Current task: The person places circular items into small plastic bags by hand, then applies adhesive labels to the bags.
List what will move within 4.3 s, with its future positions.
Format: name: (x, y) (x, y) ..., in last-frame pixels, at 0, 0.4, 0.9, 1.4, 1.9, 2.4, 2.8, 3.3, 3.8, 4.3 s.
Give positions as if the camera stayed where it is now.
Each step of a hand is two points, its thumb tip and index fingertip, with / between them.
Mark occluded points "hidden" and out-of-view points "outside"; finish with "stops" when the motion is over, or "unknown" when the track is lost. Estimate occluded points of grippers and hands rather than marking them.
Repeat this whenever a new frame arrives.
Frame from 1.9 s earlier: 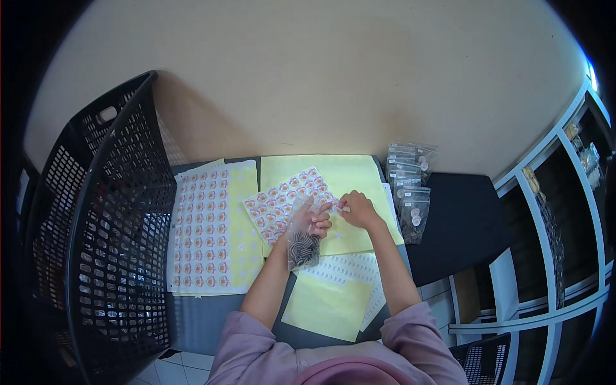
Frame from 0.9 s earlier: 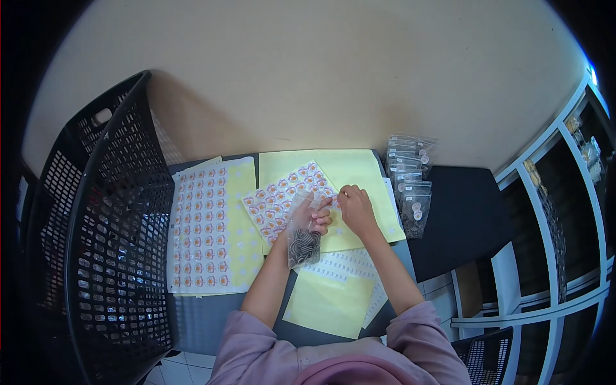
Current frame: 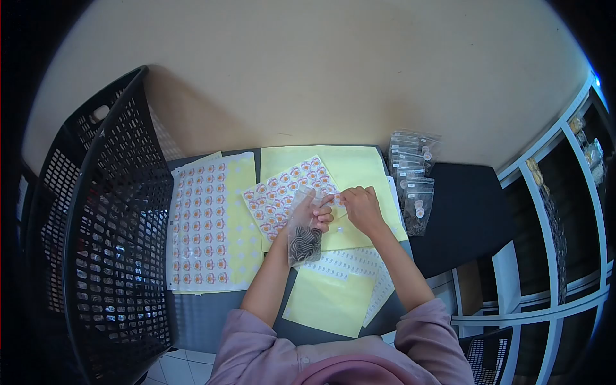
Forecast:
clear zip bag of dark spiral snacks: (305, 230) (305, 230) (306, 229) (304, 230) (307, 229) (315, 229) (358, 230) (355, 236) (350, 244) (346, 253)
round orange logo sticker: hidden (339, 199) (340, 200) (340, 200) (341, 199) (353, 182) (387, 223) (376, 240) (352, 255) (350, 257)
right hand: (345, 201)/(344, 201) (347, 203)/(346, 203) (353, 205)/(348, 203) (352, 203)/(345, 199) (354, 201)/(347, 201) (358, 201)/(360, 189) (373, 245)/(408, 223) (389, 244)/(391, 239) (367, 253)/(370, 249) (358, 257)/(360, 252)

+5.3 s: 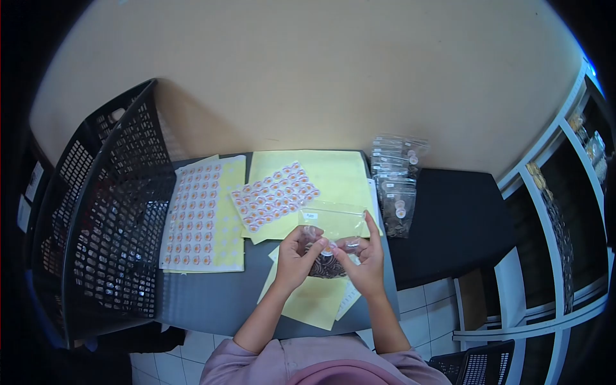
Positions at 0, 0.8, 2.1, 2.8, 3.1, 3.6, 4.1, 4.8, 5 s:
clear zip bag of dark spiral snacks: (332, 243) (444, 196) (415, 159) stops
round orange logo sticker: (327, 249) (442, 202) (414, 167) stops
left hand: (326, 242)/(321, 233) (371, 232)/(354, 204) (232, 310)/(226, 305) (241, 310)/(233, 305) (248, 314)/(238, 306) (252, 325)/(245, 313) (294, 318)/(287, 304) (352, 333)/(346, 320) (319, 334)/(314, 327)
right hand: (336, 249)/(367, 213) (431, 216)/(434, 211) (414, 176)/(421, 171) (445, 189)/(451, 180) (394, 253)/(397, 241) (307, 322)/(307, 312) (430, 332)/(437, 325) (444, 291)/(449, 280) (411, 237)/(421, 225)

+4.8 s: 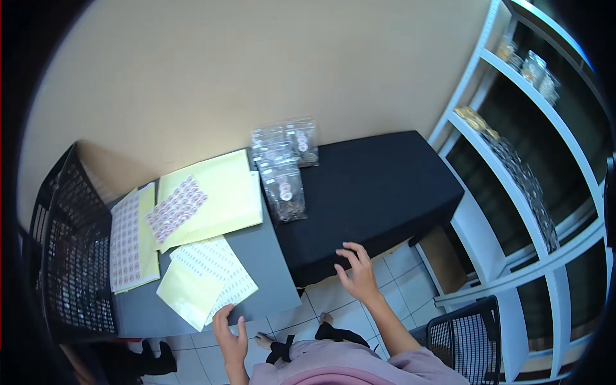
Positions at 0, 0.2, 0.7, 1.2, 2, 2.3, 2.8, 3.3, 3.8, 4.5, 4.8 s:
clear zip bag of dark spiral snacks: hidden hidden hidden hidden hidden (52, 313) (82, 302) hidden (104, 287) (123, 294) (123, 300)
left hand: (243, 320)/(233, 308) (216, 323)/(207, 317) (239, 302)/(232, 297) (239, 303)/(234, 298) outside outside outside outside (90, 313)/(82, 289) (109, 289)/(87, 275) (108, 295)/(83, 280)
right hand: (339, 267)/(341, 254) (301, 217)/(313, 203) (279, 214)/(303, 181) (285, 216)/(304, 178) unknown

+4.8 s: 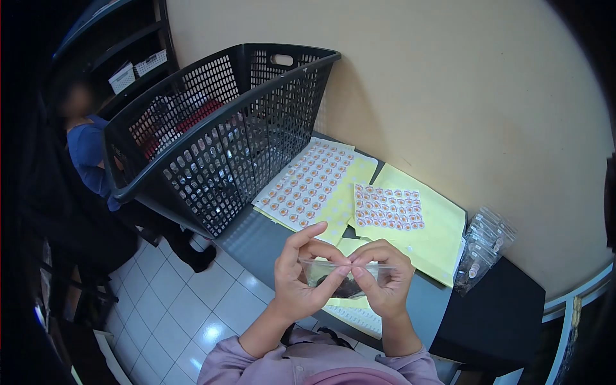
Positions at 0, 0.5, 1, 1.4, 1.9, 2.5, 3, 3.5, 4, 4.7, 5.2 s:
clear zip bag of dark spiral snacks: (346, 279) (335, 274) (322, 259) (287, 291) (326, 273) (337, 272) (341, 273) (344, 268) (335, 262) (335, 265) (339, 267)
yellow sheet partly covered with small white labels: (345, 277) (345, 277) (345, 277) (345, 277) (355, 276) (358, 274) stops
small white rectangular label: hidden hidden hidden hidden hidden hidden hidden (359, 265) (326, 247) (329, 248) (324, 242)
left hand: (345, 267)/(323, 222) (334, 261)/(303, 224) (300, 249)/(283, 216) (257, 278)/(264, 240) (316, 256)/(326, 254) (331, 254)/(339, 256) (331, 254)/(339, 251) (336, 268)/(337, 245) (332, 265)/(334, 245) (333, 268)/(334, 246) (331, 263)/(331, 242)
right hand: (351, 269)/(356, 262) (343, 262)/(346, 256) (351, 248)/(342, 245) (310, 279)/(297, 276) (361, 285)/(383, 273) (364, 281)/(378, 273) (368, 279)/(373, 276) (358, 269)/(360, 268) (329, 250)/(333, 250) (332, 248)/(343, 251) (333, 254)/(351, 250)

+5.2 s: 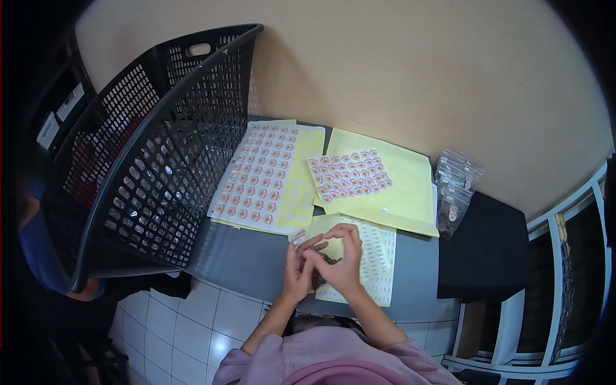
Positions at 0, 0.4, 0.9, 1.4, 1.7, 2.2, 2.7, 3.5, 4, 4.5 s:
clear zip bag of dark spiral snacks: (321, 254) (318, 256) (319, 257) (320, 258) (321, 257) (270, 236) stops
left hand: (313, 255)/(304, 232) (303, 248)/(303, 233) (304, 247)/(304, 234) (306, 248)/(308, 237) (305, 249)/(306, 236) (260, 226)/(234, 214) (330, 205)/(322, 199) (333, 203)/(336, 204) stops
right hand: (313, 247)/(330, 236) (355, 198)/(356, 193) (329, 201)/(329, 192) (328, 203)/(326, 193) (327, 203)/(329, 194) (332, 216)/(331, 203) (339, 204)/(337, 197) (343, 202)/(343, 196) stops

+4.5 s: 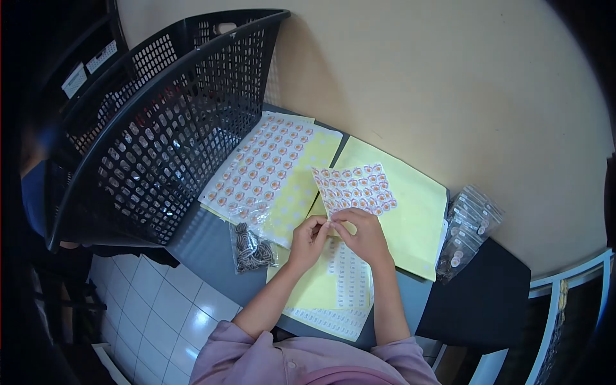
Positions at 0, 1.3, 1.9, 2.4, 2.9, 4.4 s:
left hand: (327, 225)/(330, 225) (326, 225)/(321, 230) (326, 224)/(320, 229) (318, 215)/(323, 209) (318, 215)/(320, 224) (327, 219)/(323, 212)
right hand: (337, 222)/(338, 218) (341, 217)/(341, 218) (343, 211)/(343, 215) (332, 225)/(330, 222) (331, 229)/(328, 217) (337, 232)/(337, 231)

